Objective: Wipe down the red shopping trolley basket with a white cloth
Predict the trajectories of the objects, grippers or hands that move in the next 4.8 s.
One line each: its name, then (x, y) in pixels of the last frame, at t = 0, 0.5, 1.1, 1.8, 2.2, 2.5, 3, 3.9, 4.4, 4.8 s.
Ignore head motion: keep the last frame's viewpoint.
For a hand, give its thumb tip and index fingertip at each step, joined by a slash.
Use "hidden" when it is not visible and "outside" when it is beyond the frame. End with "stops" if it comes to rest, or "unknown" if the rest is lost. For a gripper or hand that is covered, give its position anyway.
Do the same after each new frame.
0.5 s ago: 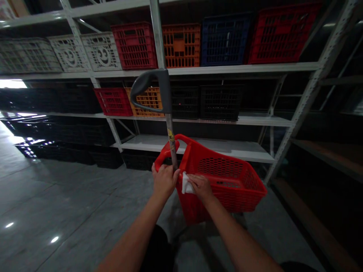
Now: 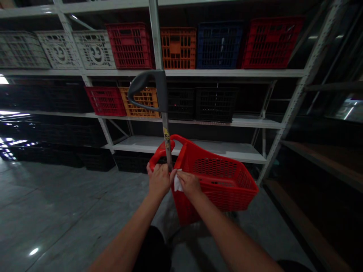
red shopping trolley: (205, 181) (204, 180) (200, 179) (200, 180) (197, 178) (196, 179) (193, 178) (187, 176) (182, 176) (182, 175)
white cloth: (178, 181) (189, 184) (193, 184) (179, 182) (220, 193) (188, 183) (234, 198) (227, 200) (214, 198) (210, 206)
left hand: (175, 170)/(171, 170) (173, 169)/(167, 169) (168, 169)/(162, 168) (166, 168)/(161, 166) (163, 166)/(160, 164) (164, 166)/(158, 163) (161, 163)/(154, 158) (181, 176)/(174, 167) (201, 194)/(200, 198) (197, 198)/(198, 202)
right hand: (180, 177)/(177, 174) (191, 181)/(186, 175) (201, 187)/(193, 181) (182, 180)/(177, 173) (224, 193)/(216, 186) (193, 184)/(187, 176) (237, 198)/(229, 189) (233, 202)/(226, 194) (221, 202)/(215, 196) (210, 216)/(202, 209)

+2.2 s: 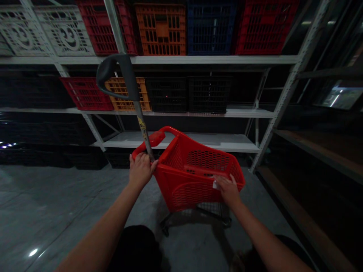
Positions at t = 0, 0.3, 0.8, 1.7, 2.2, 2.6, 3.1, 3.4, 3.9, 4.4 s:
red shopping trolley: (192, 171) (191, 172) (188, 171) (182, 169) (176, 170) (176, 169) (177, 170) (183, 171) stops
white cloth: (216, 184) (183, 176) (228, 187) (222, 190) (209, 189) (206, 196) (206, 200) (216, 191) (210, 198) (202, 198)
left hand: (156, 161)/(153, 159) (157, 161)/(151, 158) (154, 158)/(147, 153) (176, 170)/(168, 161) (196, 186)/(196, 190) (192, 190)/(194, 194) (188, 193)/(190, 196) (185, 193)/(187, 197) (177, 191)/(179, 189) (195, 202)/(193, 206)
right hand: (219, 184)/(211, 177) (188, 177)/(182, 170) (232, 187)/(224, 180) (228, 191)/(221, 184) (217, 192)/(211, 186) (206, 206)/(197, 200) (205, 206)/(197, 202) (215, 197)/(208, 193) (210, 202)/(203, 196) (204, 204)/(196, 200)

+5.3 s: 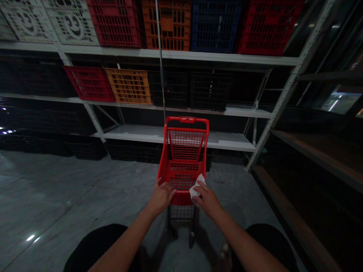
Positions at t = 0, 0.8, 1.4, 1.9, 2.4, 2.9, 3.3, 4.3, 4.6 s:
white cloth: (197, 187) (203, 168) (194, 185) (189, 185) (182, 186) (184, 179) (187, 172) (191, 171) (190, 171)
left hand: (176, 190)/(174, 194) (168, 185)/(167, 189) (166, 183)/(166, 187) (179, 189)/(180, 191) (171, 190)/(171, 193) (159, 191)/(160, 194) (155, 186)/(156, 187) (171, 187)/(167, 191) (162, 185)/(159, 188)
right hand: (195, 196)/(192, 190) (209, 165)/(207, 164) (198, 195)/(190, 186) (185, 197)/(180, 195) (182, 192)/(177, 189) (184, 181)/(180, 179) (193, 170)/(187, 168) (195, 171)/(190, 170) (197, 170)/(192, 165)

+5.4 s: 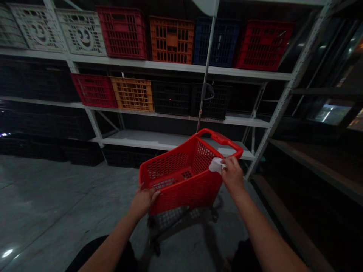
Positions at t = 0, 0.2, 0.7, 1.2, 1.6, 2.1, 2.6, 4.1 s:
red shopping trolley: (186, 175) (185, 175) (186, 175) (188, 174) (184, 173) (185, 171) (181, 171) (172, 173)
white cloth: (217, 165) (201, 171) (203, 168) (178, 183) (209, 167) (199, 168) (200, 165) (229, 160)
left hand: (159, 191)/(156, 197) (161, 192)/(157, 197) (161, 191)/(158, 198) (162, 191)/(159, 196) (161, 190)/(158, 194) (170, 184)/(165, 184) (159, 181)/(156, 184) (190, 174)/(186, 174)
right hand: (223, 169)/(217, 164) (206, 177)/(201, 175) (203, 166)/(202, 165) (176, 188)/(170, 185) (206, 174)/(199, 170) (197, 174)/(192, 172) (197, 171)/(193, 171) (232, 164)/(224, 162)

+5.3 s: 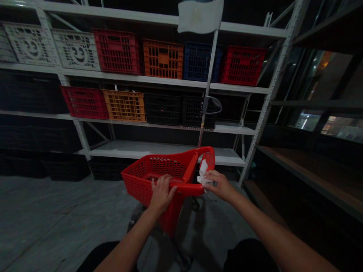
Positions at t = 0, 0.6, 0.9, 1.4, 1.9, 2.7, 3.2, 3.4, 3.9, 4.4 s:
red shopping trolley: (167, 181) (166, 181) (166, 180) (171, 179) (175, 180) (176, 181) (178, 182) stops
white cloth: (204, 174) (196, 163) (199, 165) (201, 170) (208, 173) (204, 164) (198, 164) (179, 170) (172, 169) (173, 169)
left hand: (177, 186)/(175, 179) (210, 193)/(201, 187) (203, 194)/(196, 190) (195, 197)/(187, 192) (187, 198)/(179, 193) (176, 195)/(175, 183) (183, 187)/(175, 182) (180, 186)/(173, 183) (174, 183)/(167, 179) (175, 183)/(167, 178)
right hand: (203, 187)/(201, 184) (200, 167)/(199, 171) (205, 170)/(201, 174) (206, 181)/(201, 179) (207, 183)/(205, 180) (208, 172)/(200, 167) (203, 170)/(195, 165) (190, 175)/(179, 172) (177, 166)/(176, 170) (179, 165)/(175, 170)

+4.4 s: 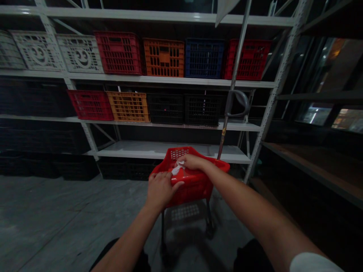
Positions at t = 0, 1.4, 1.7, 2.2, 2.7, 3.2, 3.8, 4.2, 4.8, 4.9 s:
white cloth: (178, 167) (204, 173) (206, 174) (200, 165) (217, 179) (209, 185) (204, 188) (214, 188) (190, 192) (190, 190)
left hand: (181, 181)/(173, 176) (172, 180)/(167, 170) (169, 180)/(166, 170) (193, 179)/(187, 163) (191, 180)/(189, 167) (182, 180)/(183, 168) (173, 186)/(175, 168) (172, 183)/(174, 172) (180, 189)/(178, 194) (177, 189)/(176, 194)
right hand: (184, 164)/(180, 168) (207, 186)/(197, 177) (212, 178)/(205, 174) (200, 165)/(197, 165) (222, 179)/(214, 177) (215, 191)/(208, 187) (212, 191)/(204, 186) (215, 187)/(216, 178) (187, 199)/(179, 191) (191, 199)/(183, 191)

